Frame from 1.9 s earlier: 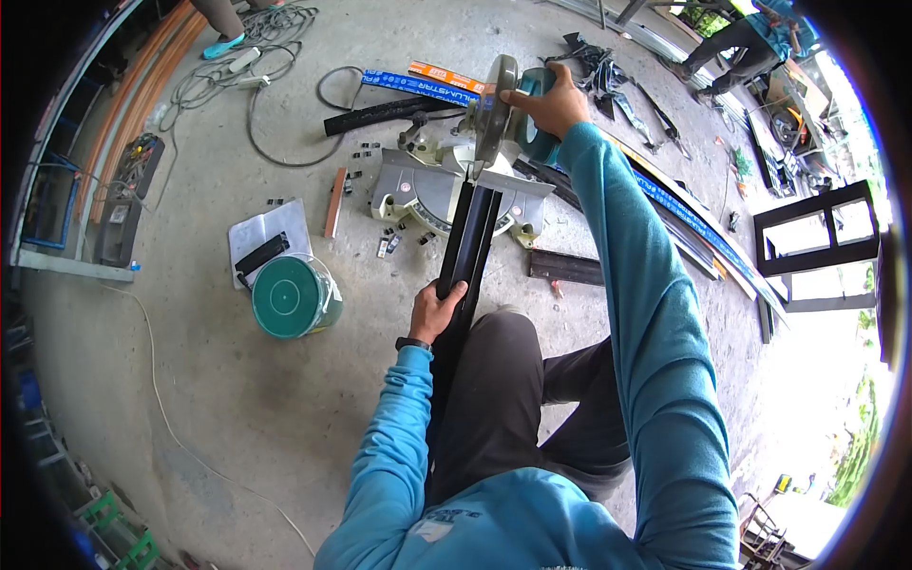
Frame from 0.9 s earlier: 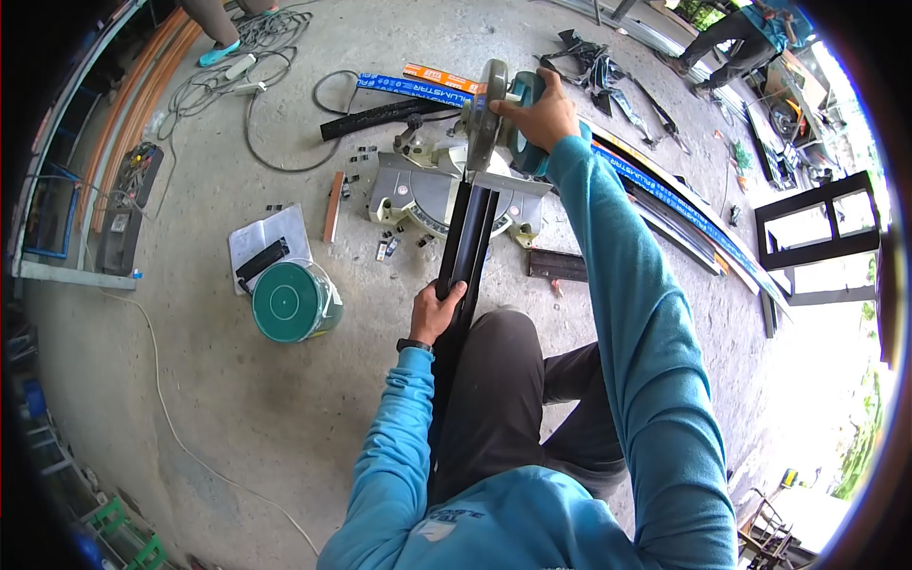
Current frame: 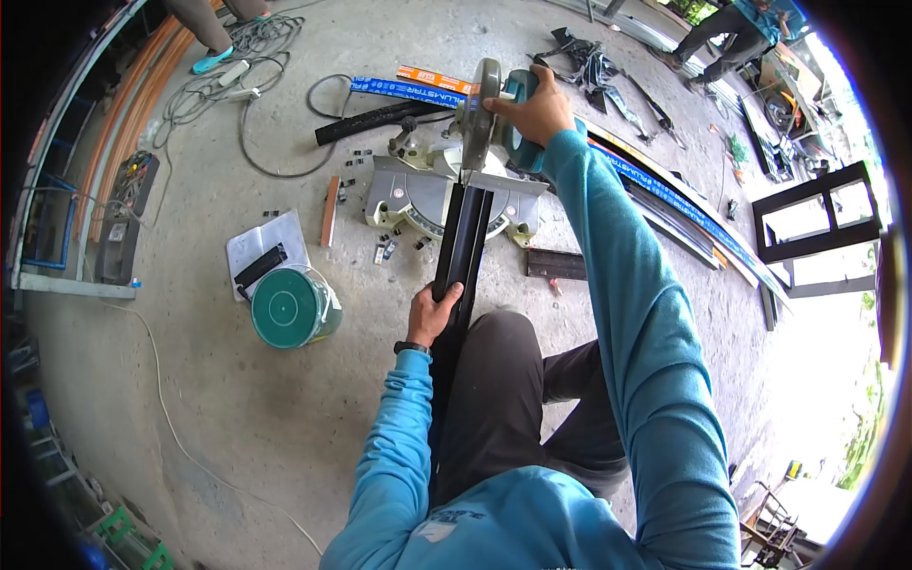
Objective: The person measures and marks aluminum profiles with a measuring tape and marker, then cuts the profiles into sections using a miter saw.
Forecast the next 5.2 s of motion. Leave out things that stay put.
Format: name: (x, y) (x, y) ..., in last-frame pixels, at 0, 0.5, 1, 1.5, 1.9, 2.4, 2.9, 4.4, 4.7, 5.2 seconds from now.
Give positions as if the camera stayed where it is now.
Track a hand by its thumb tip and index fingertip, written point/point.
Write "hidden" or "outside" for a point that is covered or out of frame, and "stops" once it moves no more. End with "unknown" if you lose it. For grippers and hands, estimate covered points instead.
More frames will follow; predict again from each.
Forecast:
long black aluminum profile: (450, 305) (451, 305) (428, 313) (336, 346) (292, 339) (204, 395) (209, 388) (254, 278) (275, 211) (301, 208)
Makita miter saw with teal handle: (483, 128) (483, 130) (482, 124) (475, 149) (485, 128) stops
left hand: (460, 285)/(450, 288) (459, 285)/(451, 289) (433, 288)/(424, 295) (372, 304)/(350, 307) (365, 286)/(338, 287) (285, 271)/(244, 275) (255, 273)/(237, 259) (316, 238)/(299, 224) (345, 202)/(332, 184) (354, 198)/(344, 179)
right hand: (488, 105)/(537, 71) (487, 109)/(536, 76) (490, 87)/(545, 53) (509, 58)/(571, 41) (555, 250)/(561, 240) (483, 309)/(486, 307) (324, 295)/(345, 293) (509, 294)/(521, 296) (542, 316)/(557, 320) (530, 282)/(547, 295)

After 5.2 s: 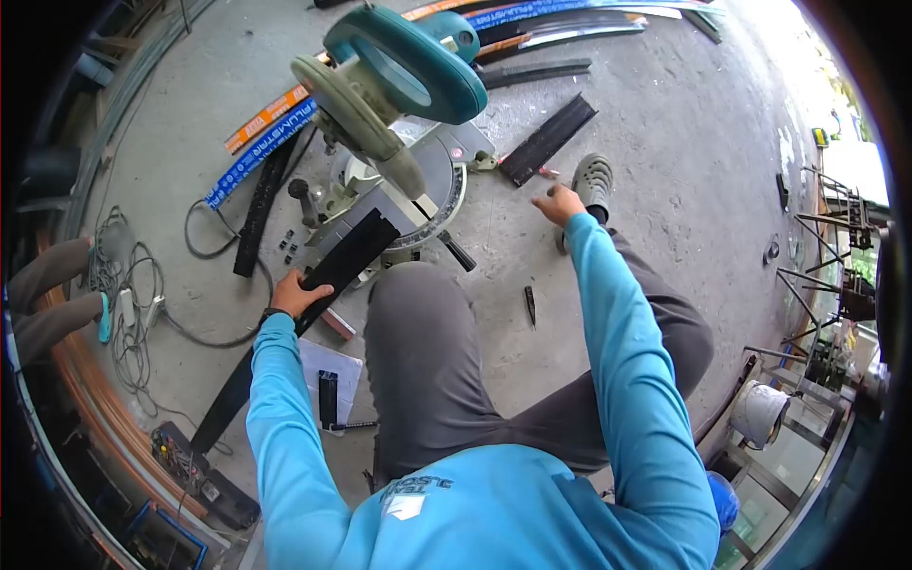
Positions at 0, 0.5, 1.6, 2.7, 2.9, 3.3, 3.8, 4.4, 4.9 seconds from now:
long black aluminum profile: (289, 316) (282, 324) (282, 324) (282, 324) (282, 324) (298, 312) (309, 325) (314, 327) (316, 329)
short black aluminum profile: (549, 140) (552, 137) (586, 196) (490, 334) (569, 271) (492, 265) (404, 235) (384, 218) (368, 197)
black marker pen: (530, 305) (530, 305) (335, 297) hidden hidden hidden hidden hidden hidden
left hand: (330, 289)/(302, 282) (395, 277)/(389, 266) (341, 297)/(334, 296) (227, 360)/(227, 292) (292, 280)/(271, 251) (354, 286)/(322, 251) (351, 294)/(326, 263) stops
right hand: (533, 198)/(553, 191) (532, 174)/(542, 175) (630, 188)/(638, 182) (380, 366)/(360, 299) (427, 297)/(432, 243) (408, 263)/(410, 242) (379, 256)/(382, 241) (359, 241)/(365, 234) (355, 236)/(357, 227)

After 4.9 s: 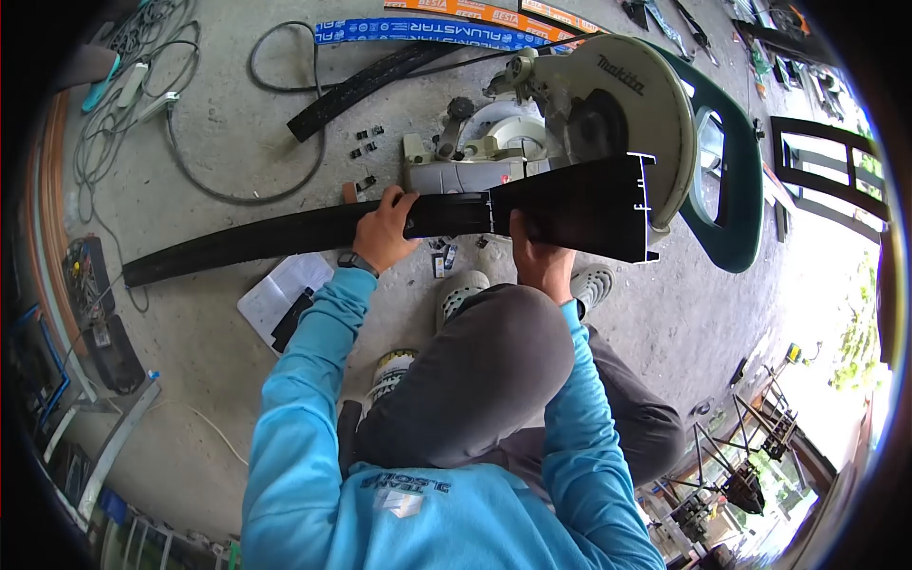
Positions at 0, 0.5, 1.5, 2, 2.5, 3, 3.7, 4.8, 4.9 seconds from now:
short black aluminum profile: (577, 208) (565, 242) (564, 236) (561, 241) (559, 243) (557, 243) (551, 237) (551, 229) (551, 226)
black marker pen: hidden hidden (414, 202) (465, 201) (464, 202) (460, 201) (454, 208) stops
left hand: (418, 240)/(415, 195) (418, 237)/(417, 195) (441, 195)/(435, 206) (479, 210)/(482, 199) (476, 212)/(480, 203) (474, 210)/(475, 205) stops
right hand: (515, 216)/(519, 209) (508, 232)/(512, 223) stops

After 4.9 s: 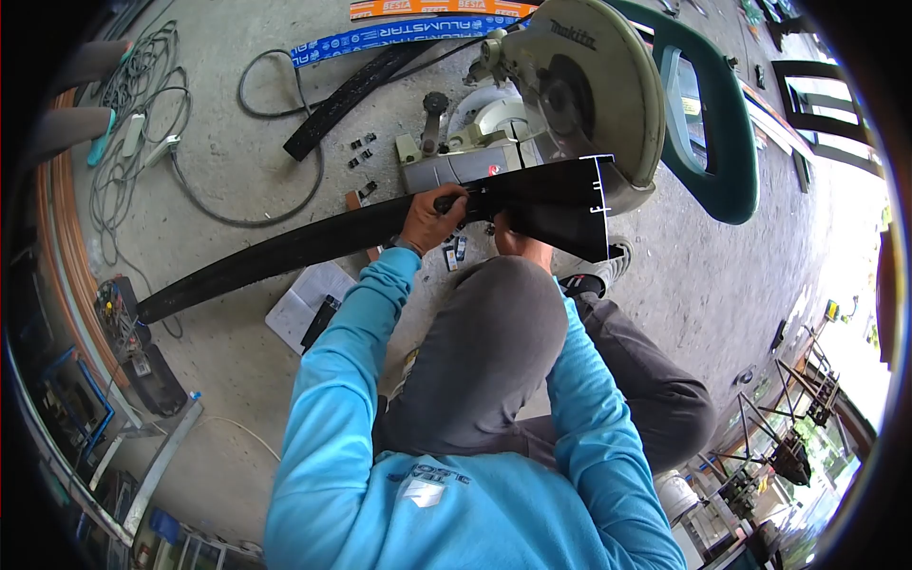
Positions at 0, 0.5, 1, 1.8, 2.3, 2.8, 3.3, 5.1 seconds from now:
long black aluminum profile: (312, 244) (314, 243) (314, 244) (312, 245) (321, 246) (321, 246) (328, 246) outside
short black aluminum profile: (549, 204) (548, 200) (547, 202) (546, 200) (622, 295) (606, 270) (596, 271) (596, 271)
Makita miter saw with teal handle: (573, 100) (573, 100) (573, 100) (573, 100) (573, 100) (573, 100) (573, 100) (551, 137)
left hand: (465, 202)/(465, 199) (463, 198)/(462, 195) (463, 198)/(463, 194) (461, 192)/(460, 190) (452, 190)/(456, 194) (430, 260)/(419, 228) (341, 262)/(327, 224) outside
right hand: (502, 210)/(501, 206) (504, 212)/(504, 205) (503, 211)/(503, 207) (501, 210)/(501, 208) (554, 267)/(564, 255) (564, 272)/(565, 269) (774, 222)/(767, 202) (641, 219)/(709, 99)

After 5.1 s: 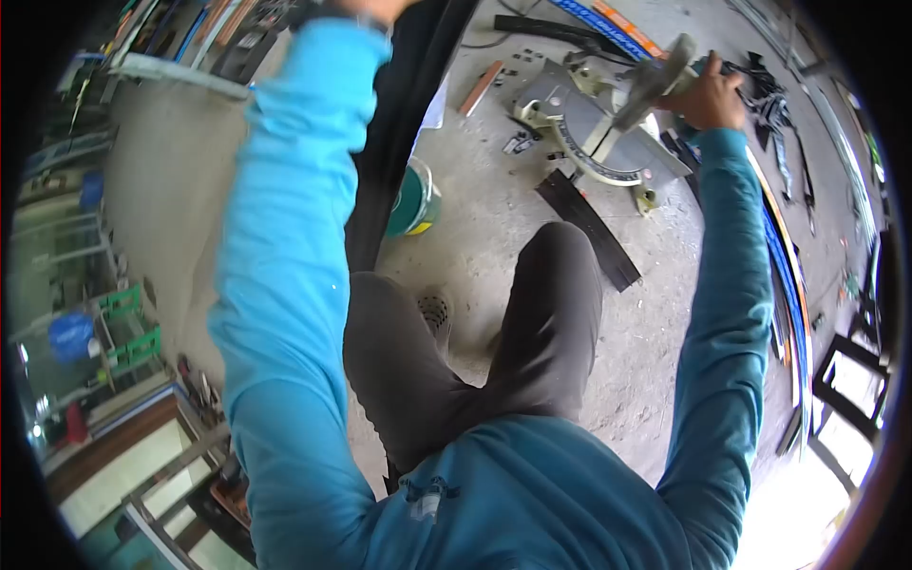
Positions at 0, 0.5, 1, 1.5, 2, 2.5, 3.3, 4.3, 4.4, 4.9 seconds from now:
long black aluminum profile: (398, 121) (458, 104) (514, 218) (532, 220) (535, 226) (543, 221) stops
Makita miter saw with teal handle: (638, 103) (644, 86) (647, 89) stops
left hand: outside (518, 47)/(464, 29) (529, 226)/(503, 215) (538, 229)/(516, 216) (534, 232)/(517, 220) (556, 228)/(532, 218) stops
right hand: (659, 98)/(718, 52) (681, 77)/(738, 43) (690, 57)/(731, 56) (694, 57)/(717, 39) (681, 47)/(739, 53) (683, 52)/(740, 50) (680, 54)/(734, 61) stops

